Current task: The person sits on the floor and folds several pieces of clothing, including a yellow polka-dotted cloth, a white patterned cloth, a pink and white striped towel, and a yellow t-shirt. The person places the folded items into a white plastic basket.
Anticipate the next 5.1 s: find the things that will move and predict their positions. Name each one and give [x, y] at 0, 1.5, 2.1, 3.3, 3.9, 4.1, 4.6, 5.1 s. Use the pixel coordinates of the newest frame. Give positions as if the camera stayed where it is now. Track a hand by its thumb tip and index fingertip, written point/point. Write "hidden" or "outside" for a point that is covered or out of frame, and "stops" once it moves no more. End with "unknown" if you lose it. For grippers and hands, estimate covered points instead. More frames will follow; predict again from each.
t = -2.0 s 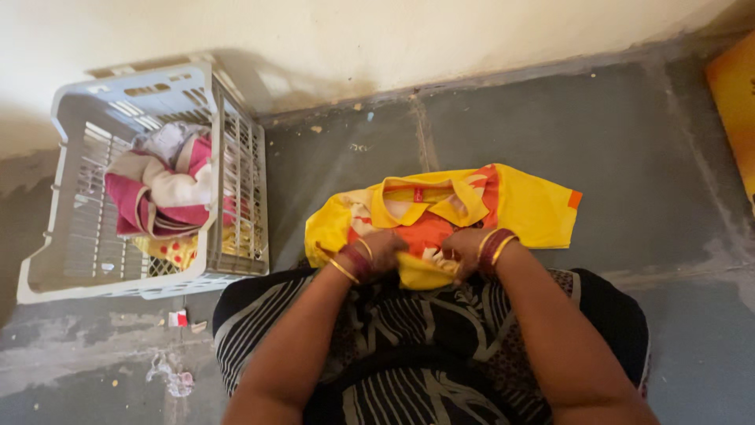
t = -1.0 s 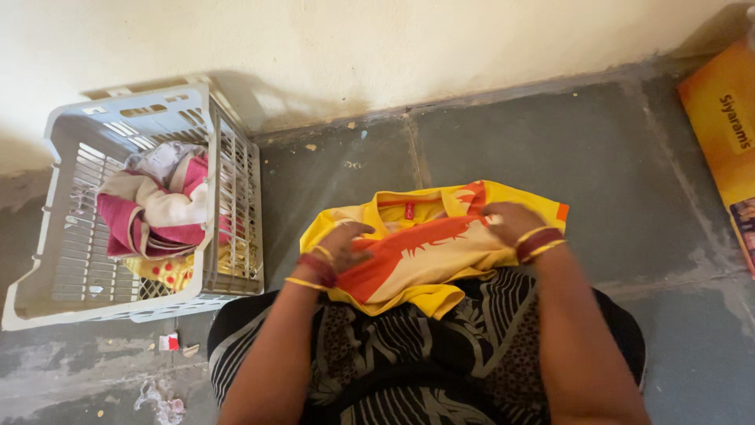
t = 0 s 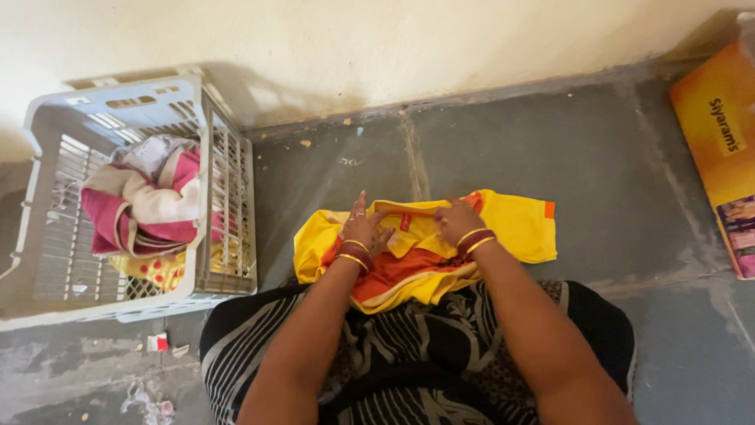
yellow and orange t-shirt: [419, 250] [407, 257] [408, 252] [400, 251] [410, 253] stops
left hand: [390, 232]/[383, 210] [363, 219]/[356, 207] [369, 229]/[370, 208] [374, 223]/[365, 206] [404, 235]/[397, 205] [402, 230]/[393, 202] [403, 233]/[397, 206] [402, 234]/[397, 207]
right hand: [442, 221]/[438, 216] [447, 221]/[447, 211] [449, 220]/[445, 207] [429, 216]/[445, 206] [410, 229]/[415, 215] stops

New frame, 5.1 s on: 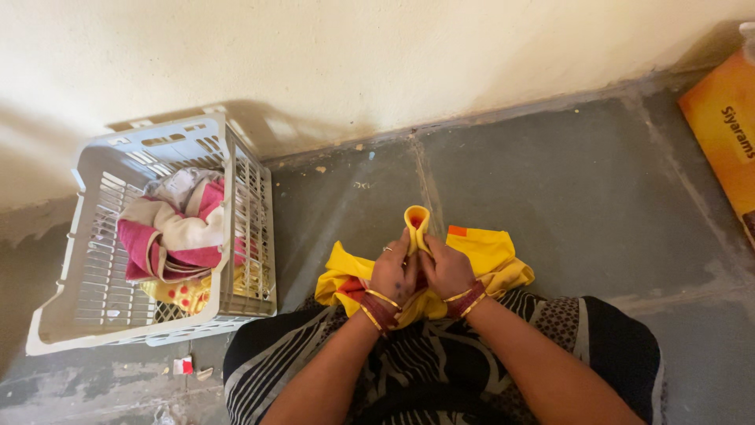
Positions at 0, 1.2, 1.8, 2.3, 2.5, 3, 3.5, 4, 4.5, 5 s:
yellow and orange t-shirt: [421, 272] [422, 273] [425, 258] [445, 289] [446, 290] [423, 249] [399, 218] [349, 194] [343, 205] [336, 205]
left hand: [415, 254]/[409, 228] [416, 261]/[417, 233] [454, 320]/[450, 271] [432, 262]/[402, 194] [449, 252]/[436, 217] [400, 172]/[382, 126] [323, 62]/outside outside outside/[331, 43] [235, 38]/[319, 60]
right hand: [420, 251]/[423, 235] [422, 244]/[422, 240] [453, 214]/[448, 210] [448, 232]/[430, 220] [447, 237]/[431, 214] [462, 239]/[460, 193] [489, 203]/[498, 196] [433, 250]/[434, 241] [394, 274]/[406, 252] [424, 249]/[423, 236]

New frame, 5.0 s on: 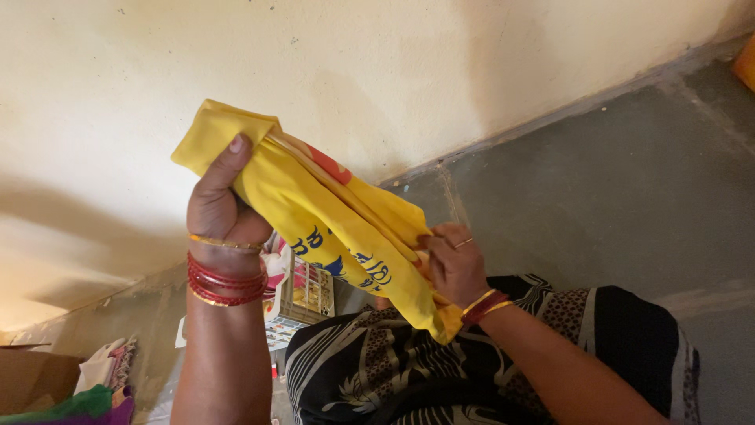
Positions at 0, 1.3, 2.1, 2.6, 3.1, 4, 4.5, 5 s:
yellow and orange t-shirt: [330, 218] [334, 241] [336, 259] [356, 168] [359, 78] [439, 318] [464, 327] [449, 332]
left hand: [237, 141]/[285, 138] [213, 168]/[232, 153] [240, 210]/[227, 188] [230, 124]/[216, 96] [213, 43]/[203, 29] [375, 414]/[385, 402] [426, 368]/[438, 352] outside/[537, 373]
right hand: [428, 251]/[424, 240] [440, 254]/[439, 248] [475, 230]/[473, 221] [573, 26]/[567, 8] outside [665, 344]/[647, 330] [672, 378]/[655, 363] [607, 360]/[594, 344]

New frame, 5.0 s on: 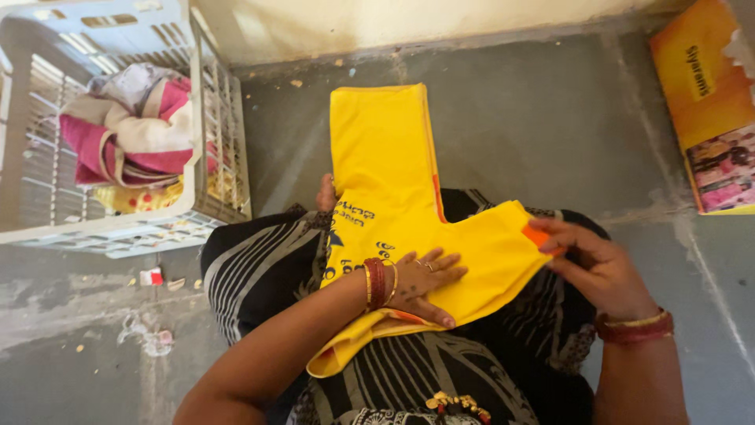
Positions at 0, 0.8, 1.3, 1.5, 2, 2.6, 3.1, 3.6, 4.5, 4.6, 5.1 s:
yellow and orange t-shirt: [395, 230] [380, 222] [386, 213] [389, 214] [384, 211] [385, 211] [387, 214] [384, 213] [385, 201] [384, 200] [385, 191]
left hand: [447, 333]/[465, 272] [379, 277]/[396, 267] [375, 278]/[391, 273] [380, 297]/[393, 277] [362, 302]/[384, 290] [368, 297]/[376, 290] [370, 312]/[381, 305] [378, 276]/[384, 278] [388, 233]/[387, 259] [385, 225]/[388, 255] [331, 229]/[381, 243]
right hand: [548, 264]/[544, 250] [402, 301]/[384, 280] [445, 300]/[433, 292] [438, 305]/[434, 290] [450, 306]/[443, 292] [450, 312]/[444, 300] [455, 294]/[456, 283] [449, 306]/[434, 282] [435, 260]/[422, 259] [434, 255]/[422, 253] [439, 241]/[436, 233]

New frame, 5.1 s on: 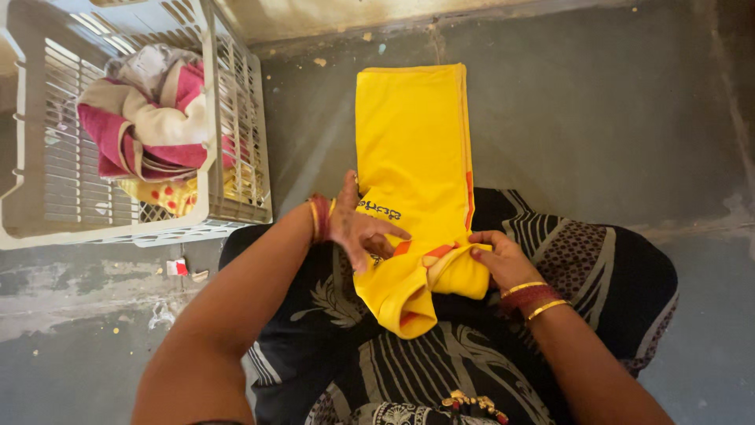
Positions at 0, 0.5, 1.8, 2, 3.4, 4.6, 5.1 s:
yellow and orange t-shirt: [415, 195] [416, 186] [413, 200] [419, 195] [409, 195] [415, 169] [410, 175]
left hand: [353, 241]/[408, 251] [392, 255]/[394, 252] [375, 297]/[370, 284] [380, 293]/[391, 252] [362, 295]/[382, 269] [376, 208]/[354, 164] [375, 229]/[359, 189]
right hand: [472, 250]/[468, 240] [474, 251]/[470, 239] [476, 274]/[490, 251] [485, 273]/[483, 251] [480, 291]/[464, 269] [451, 214]/[456, 196] [457, 225]/[467, 195]

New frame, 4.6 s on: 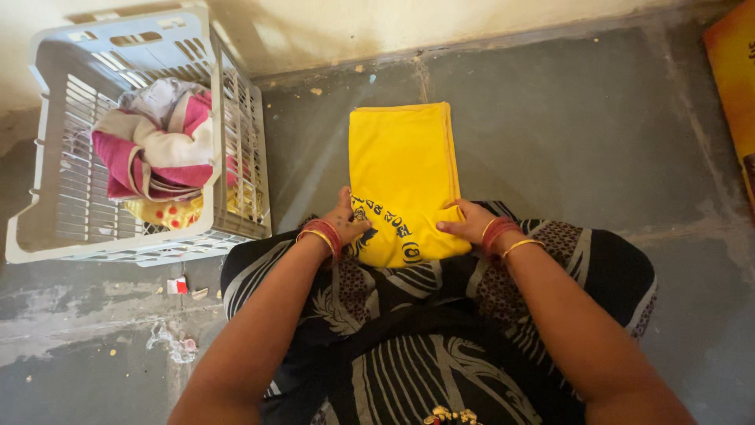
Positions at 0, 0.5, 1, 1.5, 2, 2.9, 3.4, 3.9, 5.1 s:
yellow and orange t-shirt: [405, 187] [401, 192] [399, 184] [403, 180] [399, 171] [403, 162] [402, 152] [406, 195] [407, 199]
left hand: [370, 224]/[348, 185] [369, 243]/[353, 206] [365, 263]/[370, 225] [373, 208]/[364, 210] [369, 195]/[357, 182] [376, 207]/[384, 177] [375, 181]/[380, 171] [374, 174]/[371, 157] [365, 184]/[358, 164]
right hand: [441, 227]/[445, 209] [447, 237]/[455, 208] [449, 258]/[443, 235] [447, 210]/[452, 203] [442, 186]/[451, 168] [429, 214]/[419, 186] [428, 199]/[421, 181] [438, 191]/[442, 171] [434, 194]/[451, 174]

